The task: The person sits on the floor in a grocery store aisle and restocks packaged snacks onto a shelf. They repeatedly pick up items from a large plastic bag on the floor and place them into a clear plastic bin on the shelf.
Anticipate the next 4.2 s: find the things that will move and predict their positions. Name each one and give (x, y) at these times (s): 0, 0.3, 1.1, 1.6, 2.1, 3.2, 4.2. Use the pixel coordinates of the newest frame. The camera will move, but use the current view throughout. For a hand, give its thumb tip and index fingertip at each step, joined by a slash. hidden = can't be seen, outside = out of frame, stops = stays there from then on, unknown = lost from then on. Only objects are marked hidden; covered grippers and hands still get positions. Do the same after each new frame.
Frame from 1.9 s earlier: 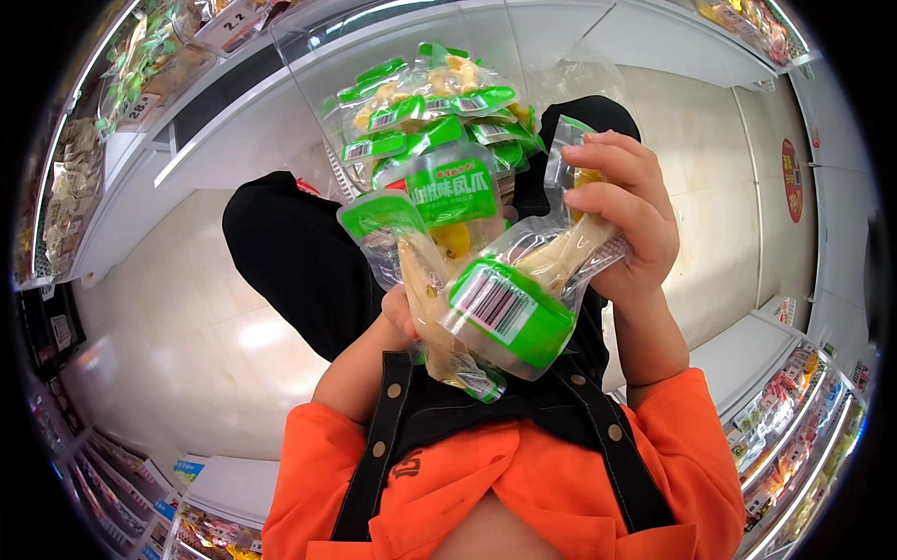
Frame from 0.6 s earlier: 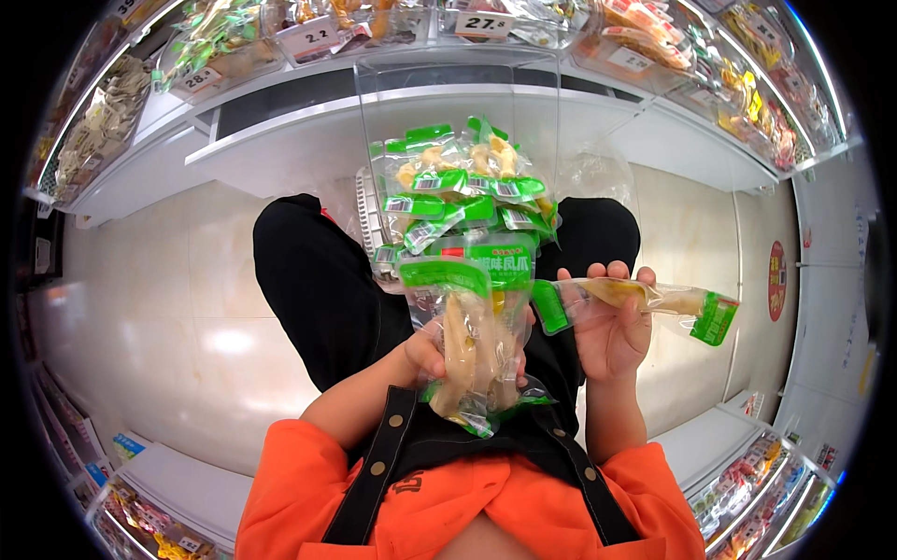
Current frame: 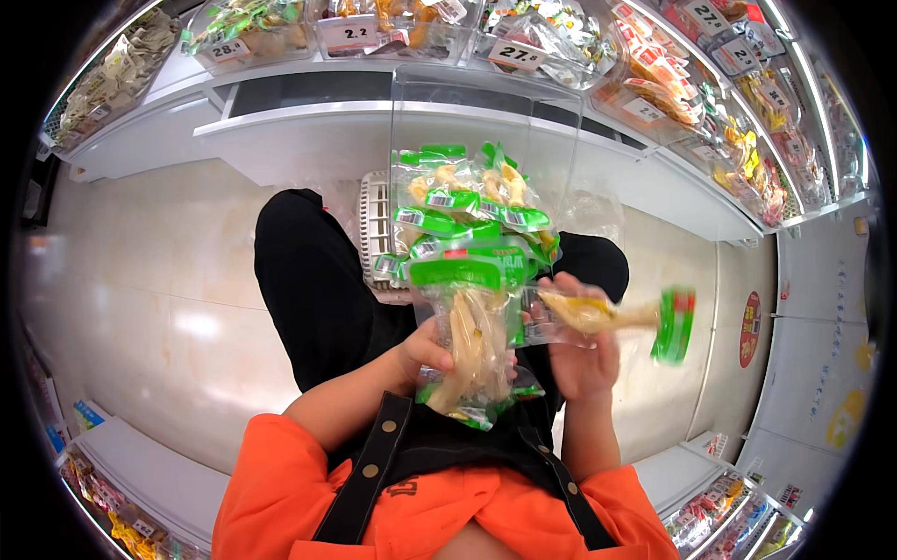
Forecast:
green chicken-foot snack packet: (610, 315) (590, 296) (473, 185) (481, 187) stops
green chicken-foot snack packet: hidden hidden hidden (443, 311) (503, 317) (428, 283) (522, 134)
green chicken-foot snack packet: hidden hidden hidden hidden hidden (350, 317) (309, 275)
bunch of green snack packets: (469, 336) (457, 332) (402, 317) (440, 323) (441, 332) (380, 316) (331, 274)
left hand: (449, 368)/(505, 317) (443, 367)/(492, 302) (376, 346)/(435, 279) (438, 348)/(461, 290) (452, 342)/(467, 314) (415, 315)/(407, 288) (359, 266)/(312, 230)
right hand: (611, 331)/(599, 286) (652, 297)/(655, 272) (514, 210)/(497, 194) (473, 329)/(486, 268) (533, 277)/(522, 262) (476, 355)/(474, 302) (544, 189)/(541, 161)

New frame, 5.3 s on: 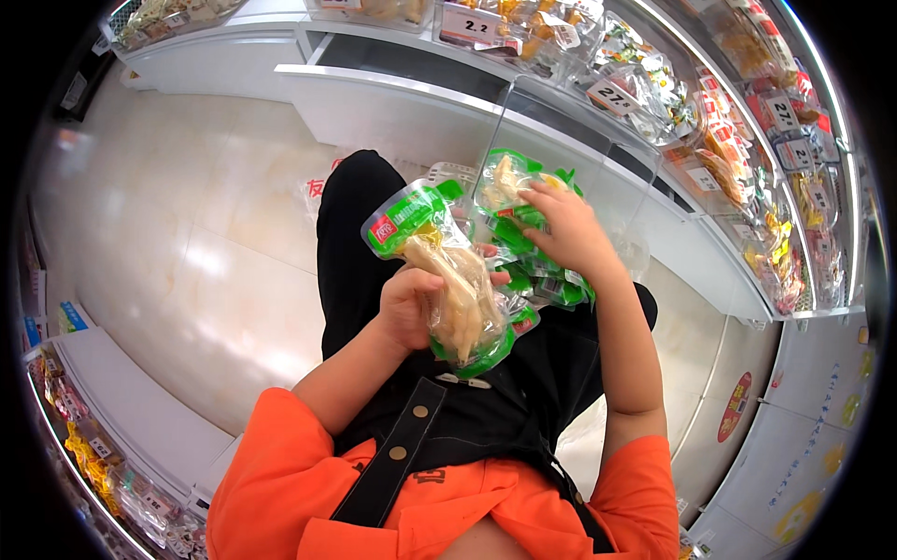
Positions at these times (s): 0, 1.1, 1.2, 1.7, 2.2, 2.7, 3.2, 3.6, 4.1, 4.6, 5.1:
green chicken-foot snack packet: (442, 273) (531, 345) (539, 353) (562, 172) (520, 173) (530, 171) stops
green chicken-foot snack packet: hidden hidden hidden (472, 267) (487, 265) (499, 279) (511, 278) (619, 199) (590, 206) (603, 209) (603, 209)
bunch of green snack packets: (451, 287) (496, 327) (493, 325) (473, 288) (480, 288) (483, 290) (497, 293) (476, 279) (512, 269) (577, 318) (539, 333)
left hand: (441, 278)/(478, 235) (509, 366)/(528, 305) (512, 361)/(529, 312) (483, 286)/(500, 248) (491, 279)/(505, 249) (493, 248)/(505, 242) (508, 285)/(506, 247) (465, 253)/(493, 238) (483, 233)/(525, 238) (541, 357)/(588, 347) (498, 334)/(490, 308)
right hand: (533, 221)/(528, 193) (528, 373)/(558, 300) (543, 370)/(565, 337) (576, 192)/(573, 171) (540, 220)/(532, 188) (519, 369)/(526, 344) (554, 340)/(541, 300) (644, 240)/(647, 219) (595, 248)/(594, 224) (590, 345)/(592, 297) (580, 352)/(571, 320)

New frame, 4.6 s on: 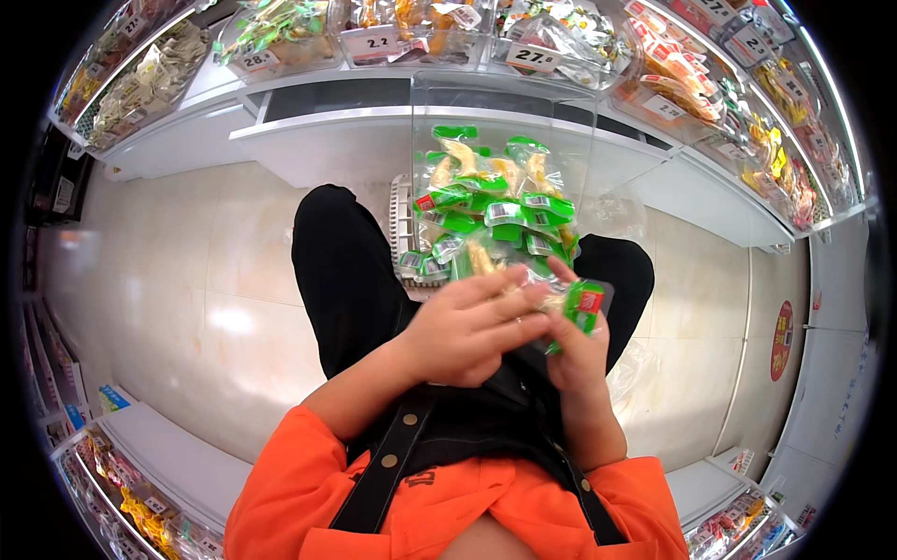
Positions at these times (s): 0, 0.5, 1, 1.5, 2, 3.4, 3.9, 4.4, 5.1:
bunch of green snack packets: (533, 287) (501, 312) (505, 299) (498, 155) (469, 182) hidden hidden hidden hidden
left hand: (504, 337)/(544, 315) (456, 322)/(444, 298) (409, 284)/(415, 282) (471, 140)/(466, 142) (497, 151)/(485, 157) (451, 127)/(457, 122) (440, 183)/(454, 172) (420, 199)/(431, 192) (423, 195)/(432, 184)
right hand: (552, 313)/(555, 262) (550, 323)/(535, 292) (569, 305)/(554, 288) (545, 176)/(530, 156) (505, 198)/(499, 174) (562, 375)/(584, 373) (554, 371)/(557, 363) (555, 352)/(560, 343) (548, 337)/(555, 338)

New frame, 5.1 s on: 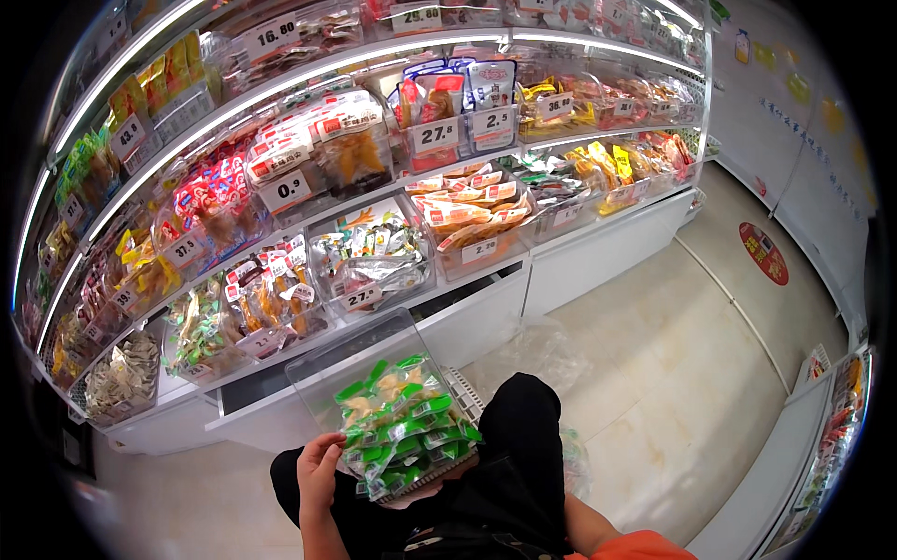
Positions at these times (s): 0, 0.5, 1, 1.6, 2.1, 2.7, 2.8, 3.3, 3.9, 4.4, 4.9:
green chicken-foot snack packet: hidden hidden hidden hidden (569, 480) (460, 528) (470, 520) (456, 524) (396, 492) (419, 443) (351, 408)
green chicken-foot snack packet: hidden hidden hidden hidden (531, 500) (429, 533) (425, 527) (416, 531) (375, 511) (335, 498) (317, 502)
green chicken-foot snack packet: hidden hidden hidden hidden (498, 485) (469, 513) (481, 509) (489, 553) (448, 485) (387, 467) (367, 485)
left hand: (333, 446)/(337, 436) (327, 452)/(331, 443) (328, 454)/(331, 443) (319, 460)/(324, 451) (383, 497)/(409, 445) (445, 544)/(439, 497) (440, 537)/(438, 496) (428, 549)/(441, 501) (384, 492)/(388, 477) (348, 489)/(338, 485) (337, 499)/(326, 493)
right hand: (547, 469)/(555, 465) (552, 471)/(559, 467) (555, 473)/(560, 469) (584, 485)/(590, 476) (559, 491)/(555, 453) (446, 551)/(433, 513) (454, 539)/(442, 493) (451, 536)/(432, 509) (478, 506)/(498, 471) (464, 472)/(485, 481) (353, 409)/(352, 407)

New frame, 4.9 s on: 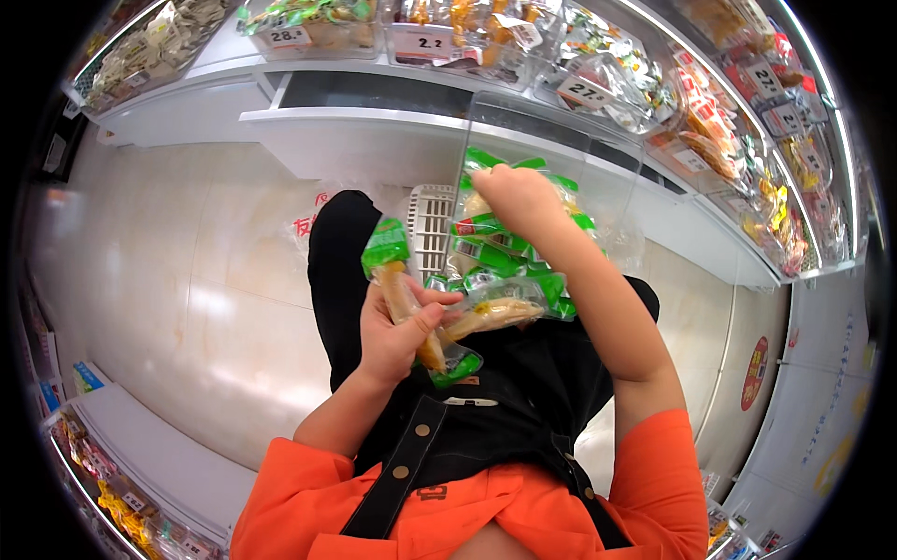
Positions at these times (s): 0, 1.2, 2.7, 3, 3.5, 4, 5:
green chicken-foot snack packet: (409, 301) (553, 353) (543, 205) (539, 201) (539, 201) (539, 201) hidden
green chicken-foot snack packet: (498, 311) (518, 412) (498, 286) (567, 339) (597, 345) (590, 332) (563, 202)
left hand: (437, 307)/(420, 288) (510, 404)/(501, 379) (440, 288)/(426, 269) (512, 353)/(504, 310) (528, 353)/(543, 330) (533, 356)/(547, 325) (549, 181)/(535, 170)
right hand: (495, 192)/(494, 189) (588, 322)/(590, 261) (570, 232)/(572, 203) (580, 354)/(580, 308) (644, 337)/(638, 321) (628, 313)/(617, 297) (597, 211)/(593, 206)

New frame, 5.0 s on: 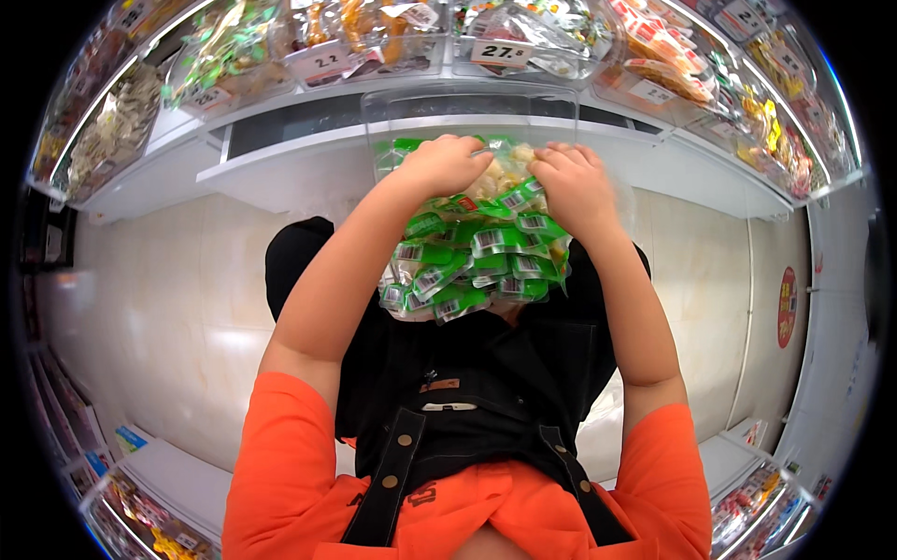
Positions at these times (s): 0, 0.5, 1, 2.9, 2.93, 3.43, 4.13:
clear plastic bag of snack packets: hidden hidden (589, 361) (573, 347) (575, 347) (577, 366) (606, 351)
left hand: (486, 157)/(475, 149) (468, 177)/(476, 168) (425, 127)/(425, 114) (394, 203)/(403, 187) (391, 203)/(400, 188) (355, 215)/(366, 199) (374, 236)/(385, 222)
right hand: (546, 176)/(540, 171) (558, 210)/(546, 194) (570, 408)/(565, 403) (569, 333)/(573, 333) (570, 333)/(573, 333) (582, 357)/(581, 356) (587, 340)/(589, 337)

